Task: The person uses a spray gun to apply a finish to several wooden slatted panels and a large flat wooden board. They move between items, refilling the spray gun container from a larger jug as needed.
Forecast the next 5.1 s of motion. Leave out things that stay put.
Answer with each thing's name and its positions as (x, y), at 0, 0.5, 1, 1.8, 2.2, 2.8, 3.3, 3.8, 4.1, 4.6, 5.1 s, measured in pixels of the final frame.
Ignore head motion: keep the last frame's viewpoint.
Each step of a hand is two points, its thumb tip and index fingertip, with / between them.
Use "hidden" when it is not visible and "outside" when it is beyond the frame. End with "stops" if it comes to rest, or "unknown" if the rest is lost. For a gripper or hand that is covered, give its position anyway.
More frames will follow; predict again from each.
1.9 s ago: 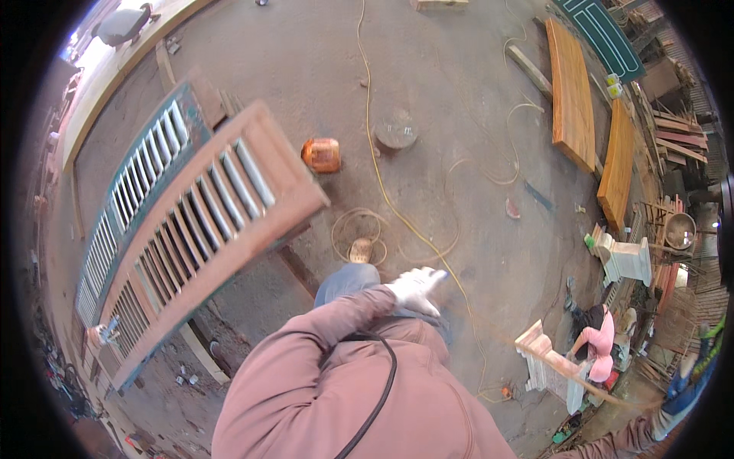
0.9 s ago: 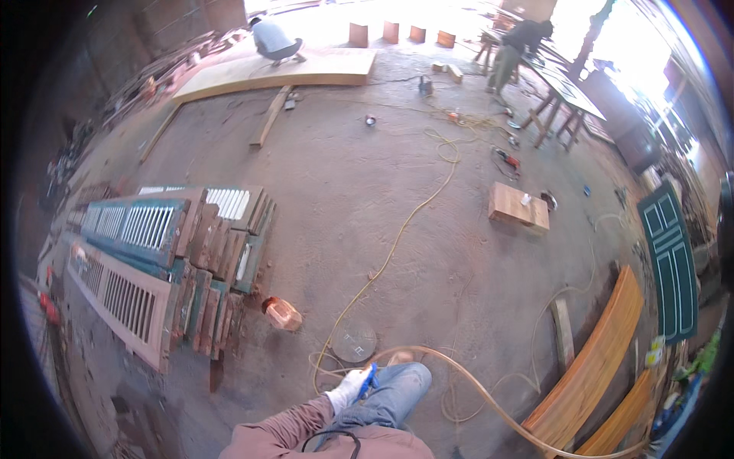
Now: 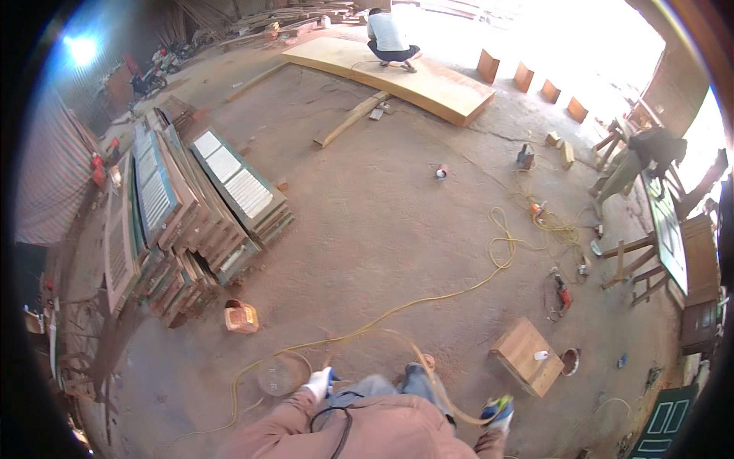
green air blow gun: (500, 405) (513, 242) (475, 171) (404, 84) (371, 62) (336, 43) (319, 47) (311, 45) (320, 42) (317, 38) (324, 33)
translucent orange air hose: (420, 353) (422, 230) (401, 160) (352, 92) (327, 66) (305, 47) (301, 53) (299, 47) (303, 43) (306, 39) (307, 35)
left hand: (336, 365)/(344, 376) (355, 266)/(366, 275) (352, 174)/(360, 182) (324, 106)/(329, 109) (300, 72)/(306, 76) (281, 48)/(287, 51) (280, 58)/(284, 59) (282, 50)/(285, 51) (288, 45)/(291, 46) (293, 41)/(295, 42) (295, 37)/(296, 38)
right hand: (514, 399)/(505, 407) (517, 239)/(510, 248) (472, 168)/(469, 175) (401, 83)/(402, 89) (370, 61)/(369, 65) (334, 43)/(338, 46) (317, 48)/(322, 48) (311, 45)/(315, 46) (320, 42)/(323, 43) (318, 39)/(320, 39) (323, 33)/(326, 34)

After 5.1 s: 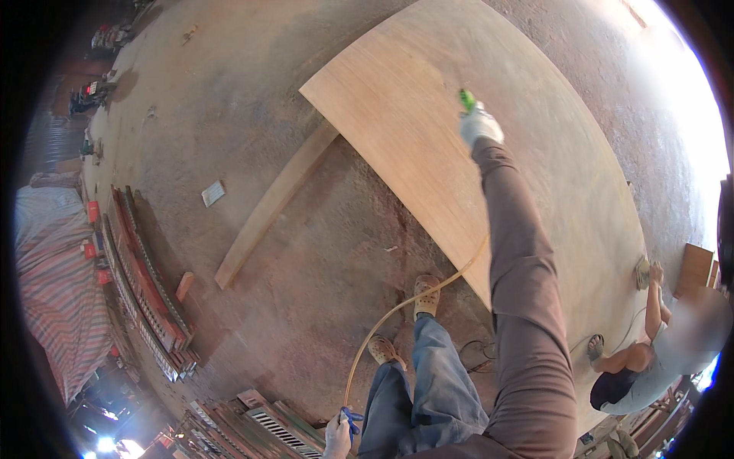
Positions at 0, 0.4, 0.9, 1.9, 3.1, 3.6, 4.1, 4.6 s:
green air blow gun: (467, 100) (522, 182) (483, 356) (514, 370) (521, 398) (538, 399) (583, 391) (572, 423)
translucent orange air hose: (390, 312) (412, 318) (400, 338) (493, 349) (526, 345) (531, 364) (550, 405) (564, 415)
left hand: (344, 411)/(355, 419) (342, 409)/(358, 419) (320, 392)/(332, 403) (434, 417)/(429, 427) (448, 409)/(441, 418) (448, 406)/(435, 415) (503, 425)/(489, 435) (543, 419)/(528, 427)
right hand: (462, 114)/(475, 113) (512, 193)/(519, 188) (485, 353)/(470, 345) (514, 369)/(508, 370) (523, 393)/(520, 391) (542, 396)/(534, 391) (581, 392)/(574, 395) (572, 419)/(566, 422)

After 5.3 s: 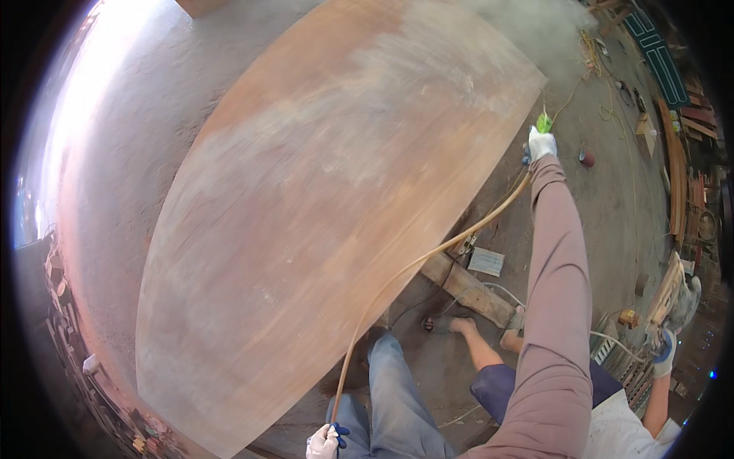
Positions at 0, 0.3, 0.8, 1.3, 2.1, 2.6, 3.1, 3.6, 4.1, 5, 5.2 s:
green air blow gun: (544, 122) (514, 89) (424, 139) (410, 216) (400, 294) (300, 378) (225, 379) (224, 411) (211, 427) (173, 424) (162, 398)
translucent orange air hose: (415, 263) (429, 235) (455, 315) (451, 375) (434, 450) outside outside outside outside outside outside
left hand: (331, 426)/(343, 429) (351, 415)/(360, 417) (368, 423)/(371, 422) (378, 437)/(378, 438) outside outside outside outside outside stops
right hand: (530, 124)/(527, 135) (496, 93)/(498, 107) (431, 140)/(441, 143) (420, 208)/(422, 201) (385, 318)/(396, 309) (308, 385)/(310, 374) (224, 382)/(230, 375) (230, 417)/(232, 412) (216, 432)/(216, 427) (180, 426)/(181, 423) (170, 400)/(174, 401)

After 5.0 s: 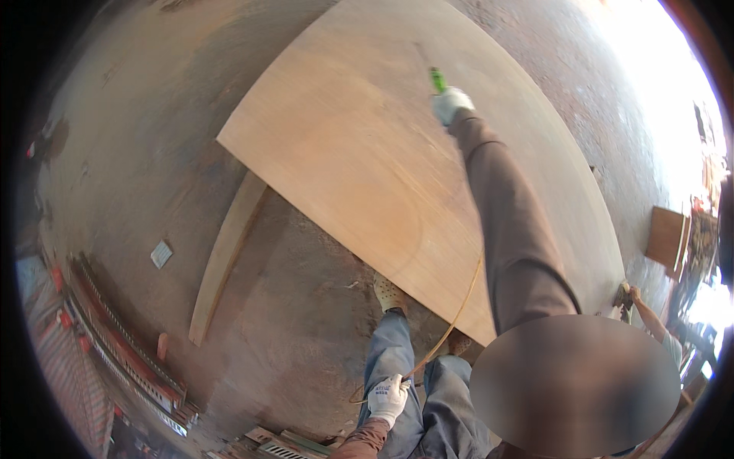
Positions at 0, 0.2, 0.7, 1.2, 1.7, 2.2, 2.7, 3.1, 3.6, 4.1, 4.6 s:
green air blow gun: (438, 80) (541, 148) (557, 282) (595, 331) (517, 396) outside outside outside outside outside (562, 431)
translucent orange air hose: (453, 325) (487, 327) (474, 376) (511, 398) (466, 434) (454, 450) outside outside outside outside outside
left hand: (407, 381)/(400, 383) (402, 383)/(395, 384) (396, 389)/(387, 390) (426, 407)/(416, 401) (448, 429)/(440, 424) outside/(460, 455) outside outside outside outside outside
right hand: (435, 99)/(437, 106) (530, 157)/(529, 167) (551, 286)/(546, 293) (591, 327)/(584, 329) (512, 398)/(505, 404) outside outside outside outside outside (560, 433)/(557, 433)

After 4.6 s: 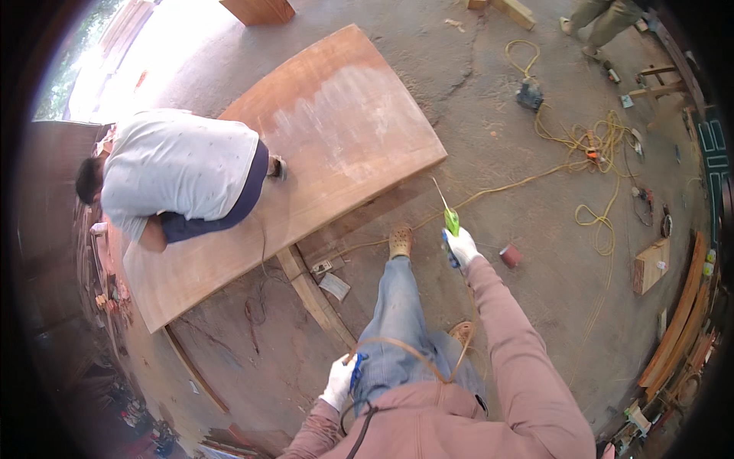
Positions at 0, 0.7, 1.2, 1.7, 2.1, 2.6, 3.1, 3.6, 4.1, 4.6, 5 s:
green air blow gun: (452, 220) (483, 196) (526, 353) (532, 424) (552, 443) outside outside outside (606, 433) (613, 454) hidden
translucent orange air hose: (411, 349) (415, 309) (489, 348) (607, 376) (618, 400) (586, 458) outside outside (601, 433) (618, 454) outside
left hand: (358, 358)/(362, 358) (378, 298)/(376, 298) (476, 312)/(475, 307) (657, 346)/(660, 339) (651, 382)/(651, 380) outside outside outside (613, 431)/(614, 428) (621, 453)/(617, 452) unknown
right hand: (442, 231)/(444, 238) (477, 205)/(480, 211) (521, 363)/(527, 360) (531, 424)/(523, 421) (558, 440)/(552, 434) outside outside outside outside outside outside

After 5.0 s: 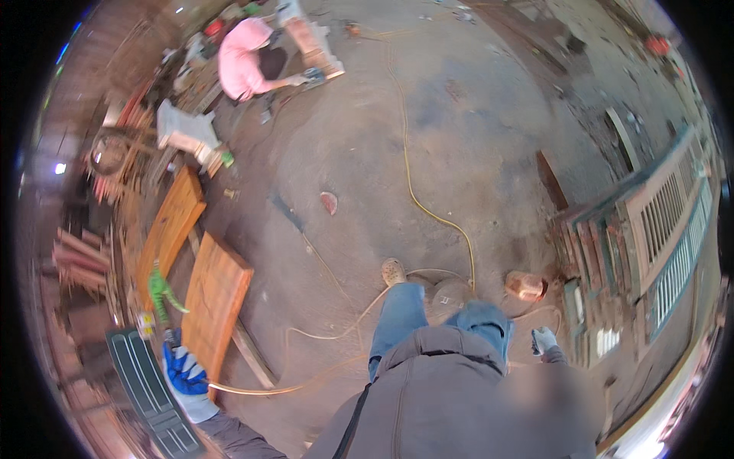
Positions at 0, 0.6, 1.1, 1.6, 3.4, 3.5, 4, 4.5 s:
green air blow gun: (159, 291) hidden hidden hidden (615, 28) (613, 23) (650, 51) (690, 114)
translucent orange air hose: (262, 391) (444, 325) (427, 246) (454, 113) (602, 20) (621, 44) (641, 42) (665, 88)
left hand: (164, 348)/(176, 332) (268, 76)/(279, 80) (313, 24)/(317, 31) outside (604, 10)/(618, 11) (612, 20)/(626, 28) (648, 50)/(651, 54) (688, 113)/(691, 117)
right hand: (531, 331)/(533, 334) (389, 305)/(393, 313) (364, 220)/(365, 228) (433, 127)/(434, 143) (608, 24)/(617, 32) (611, 26)/(619, 33) (647, 52)/(653, 60) (671, 97)/(669, 99)

